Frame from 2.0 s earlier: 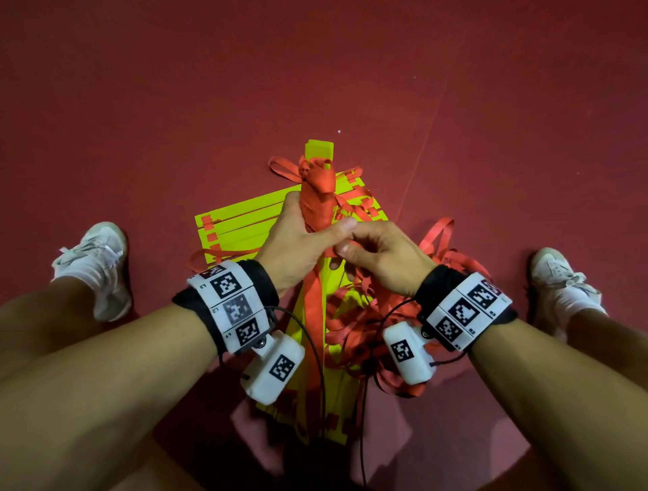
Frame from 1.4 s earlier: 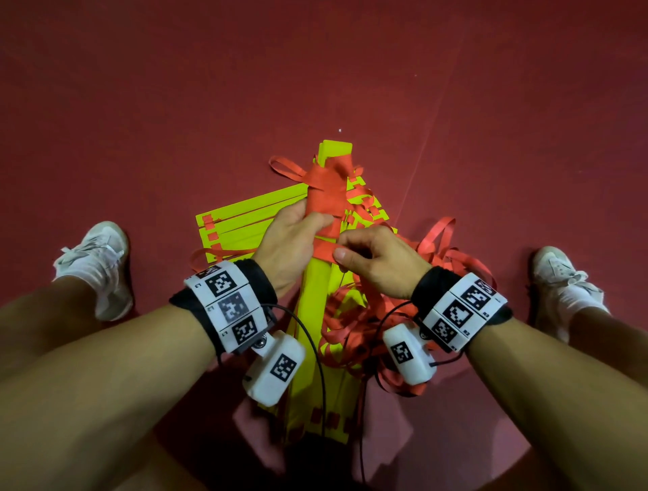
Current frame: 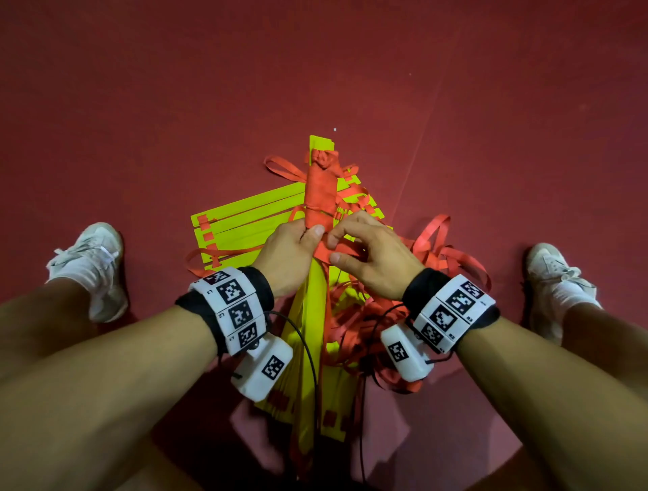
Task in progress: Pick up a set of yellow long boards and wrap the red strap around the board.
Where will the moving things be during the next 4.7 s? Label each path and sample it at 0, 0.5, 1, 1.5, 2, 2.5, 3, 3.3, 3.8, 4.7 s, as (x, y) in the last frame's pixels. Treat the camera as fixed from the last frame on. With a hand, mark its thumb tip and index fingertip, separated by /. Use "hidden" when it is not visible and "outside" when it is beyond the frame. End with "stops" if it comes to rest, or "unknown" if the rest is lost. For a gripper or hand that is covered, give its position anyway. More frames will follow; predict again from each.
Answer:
bundle of long yellow boards: (317, 281) (318, 281) (308, 281) (323, 267) (326, 267) (326, 259) (330, 255) (340, 247) (331, 254) (322, 252)
red strap: (330, 249) (327, 253) (327, 242) (338, 222) (340, 222) (340, 223) (343, 214) (348, 214) (342, 220) (335, 215)
left hand: (322, 222)/(330, 241) (325, 225)/(330, 242) (317, 215)/(331, 229) (341, 215)/(337, 237) (361, 261)/(326, 227) (343, 263)/(328, 233) (351, 267)/(341, 235) (358, 248)/(339, 241) (346, 235)/(335, 240) (329, 226)/(335, 219)
right hand: (328, 258)/(329, 246) (325, 261)/(340, 267) (328, 241)/(346, 244) (341, 224)/(357, 246) (338, 215)/(352, 238) (340, 228)/(347, 247) (342, 218)/(343, 216) (347, 214)/(348, 218) (342, 219)/(352, 236) (338, 227)/(349, 235)

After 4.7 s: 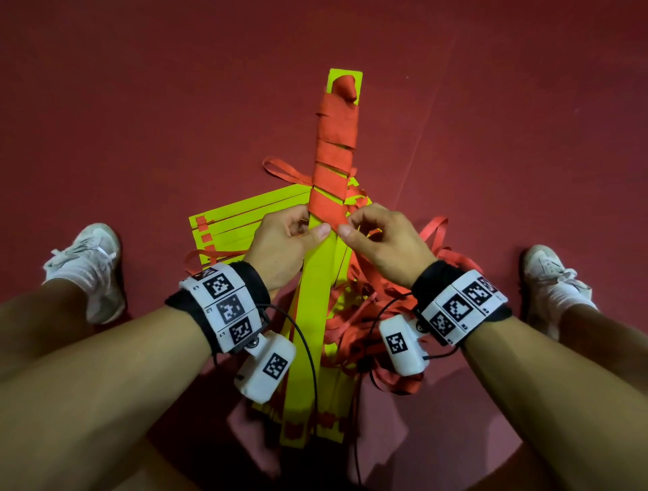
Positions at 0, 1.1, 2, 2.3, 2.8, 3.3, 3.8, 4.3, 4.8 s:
bundle of long yellow boards: (321, 253) (314, 252) (314, 255) (306, 258) (304, 253) (323, 253) (324, 259) (335, 260) (323, 265)
red strap: (334, 217) (343, 221) (334, 232) (333, 225) (335, 224) (331, 235) (334, 230) (339, 229) (336, 225)
left hand: (328, 227)/(334, 220) (325, 218)/(322, 225) (318, 231)/(327, 223) (316, 224)/(325, 221) (306, 225)/(321, 224) (335, 263)/(327, 227) (337, 253)/(342, 236) (342, 253)/(351, 256) (346, 247)/(337, 235)
right hand: (337, 228)/(348, 236) (357, 206)/(362, 223) (334, 245)/(346, 248) (343, 226)/(361, 252) (349, 226)/(354, 245) (336, 236)/(323, 225) (338, 232)/(349, 231) (345, 224)/(351, 232) (347, 226)/(352, 242)

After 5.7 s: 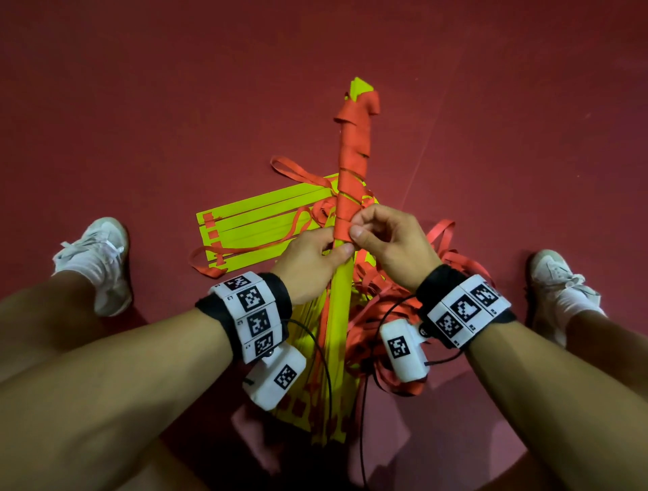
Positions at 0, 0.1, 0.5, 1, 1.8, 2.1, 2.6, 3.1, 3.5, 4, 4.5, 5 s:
bundle of long yellow boards: (342, 255) (343, 257) (342, 251) (341, 249) (337, 253) (332, 245) (345, 250) (341, 257) (335, 251) stops
left hand: (357, 242)/(359, 246) (357, 242)/(361, 244) (344, 237)/(356, 230) (338, 231)/(337, 227) (346, 247)/(361, 231) (335, 237)/(345, 215) (342, 235)/(348, 219) (341, 245)/(357, 227) (335, 234)/(349, 220) (338, 231)/(351, 217) (336, 228)/(353, 215) (331, 227)/(347, 217)
right hand: (349, 229)/(351, 232) (349, 233)/(350, 236) (357, 230)/(365, 242) (357, 223)/(361, 238) (350, 231)/(353, 238) (354, 229)/(362, 241) (355, 222)/(356, 239) (352, 226)/(351, 236) (353, 224)/(357, 233) (343, 235)/(358, 233) (342, 243)/(353, 255) (356, 226)/(364, 234)

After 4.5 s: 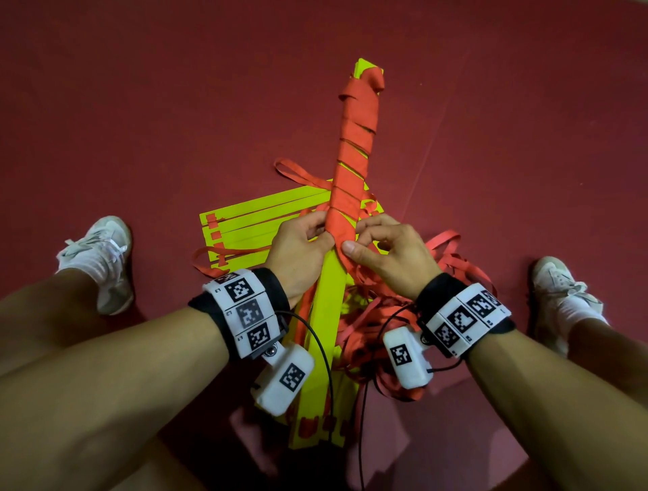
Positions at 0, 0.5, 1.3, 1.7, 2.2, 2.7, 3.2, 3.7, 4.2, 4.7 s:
bundle of long yellow boards: (334, 251) (335, 250) (330, 246) (334, 262) (336, 252) (343, 249) (341, 248) (346, 255) (343, 236) (347, 237)
red strap: (343, 239) (347, 233) (347, 228) (341, 229) (342, 235) (349, 232) (351, 228) (356, 233) (348, 227) (351, 227)
left hand: (338, 231)/(355, 219) (334, 230)/(349, 221) (327, 226)/(344, 220) (370, 256)/(340, 214) (351, 259)/(364, 228) (343, 244)/(349, 231) (339, 236)/(328, 229) (359, 239)/(354, 242) (339, 229)/(348, 227) (339, 230)/(334, 224)
right hand: (344, 246)/(355, 258) (358, 229)/(366, 238) (363, 224)/(367, 254) (354, 232)/(344, 236) (344, 234)/(347, 255) (357, 229)/(362, 245) (358, 231)/(359, 244) (350, 233)/(357, 248) (355, 229)/(364, 248) (354, 228)/(364, 248)

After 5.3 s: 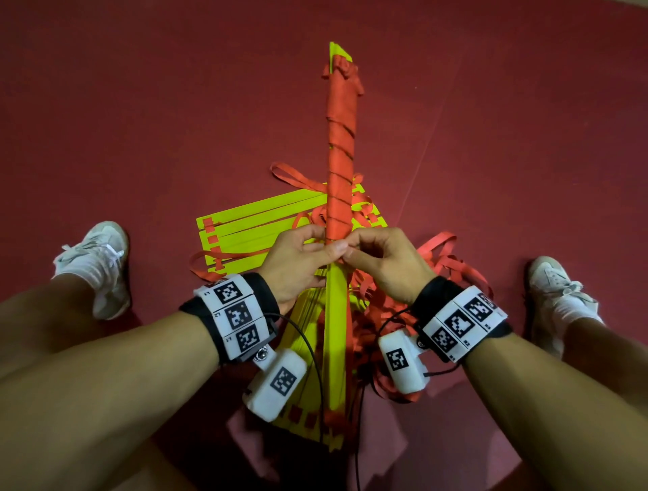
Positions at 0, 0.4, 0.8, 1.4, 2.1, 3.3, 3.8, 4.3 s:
bundle of long yellow boards: (337, 243) (331, 242) (331, 241) (337, 247) (321, 239) (315, 236) (321, 234) (319, 226)
left hand: (344, 244)/(341, 241) (331, 234)/(339, 229) (327, 227)/(338, 224) (356, 253)/(353, 236) (330, 239)/(335, 227) (319, 224)/(332, 217) (329, 234)/(339, 224) (326, 234)/(336, 224)
right hand: (339, 249)/(339, 257) (342, 246)/(357, 265) (342, 241)/(352, 261) (341, 249)/(341, 253) (346, 249)/(359, 250) (358, 278)/(362, 268) (337, 248)/(360, 259) (343, 247)/(368, 253)

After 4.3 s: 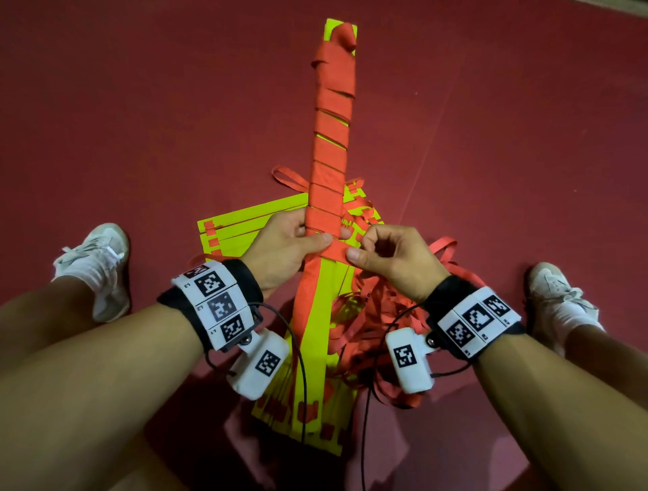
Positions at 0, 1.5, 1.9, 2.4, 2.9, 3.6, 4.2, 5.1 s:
bundle of long yellow boards: (322, 231) (303, 239) (306, 234) (313, 236) (320, 248) (322, 247) (324, 241) (325, 227)
red strap: (337, 251) (338, 255) (329, 258) (325, 261) (326, 258) (328, 262) (330, 265) (336, 264)
left hand: (329, 239)/(339, 229) (341, 240)/(324, 212) (331, 238)/(318, 225) (322, 240)/(333, 229) (322, 227)/(331, 219) (320, 223)/(323, 210) (348, 251)/(340, 215) (332, 246)/(338, 224)
right hand: (346, 253)/(371, 259) (352, 250)/(360, 267) (344, 257)/(351, 272) (333, 259)/(337, 269) (338, 255)/(342, 262) (336, 258)/(335, 263) (335, 261)/(337, 272) (341, 257)/(356, 275)

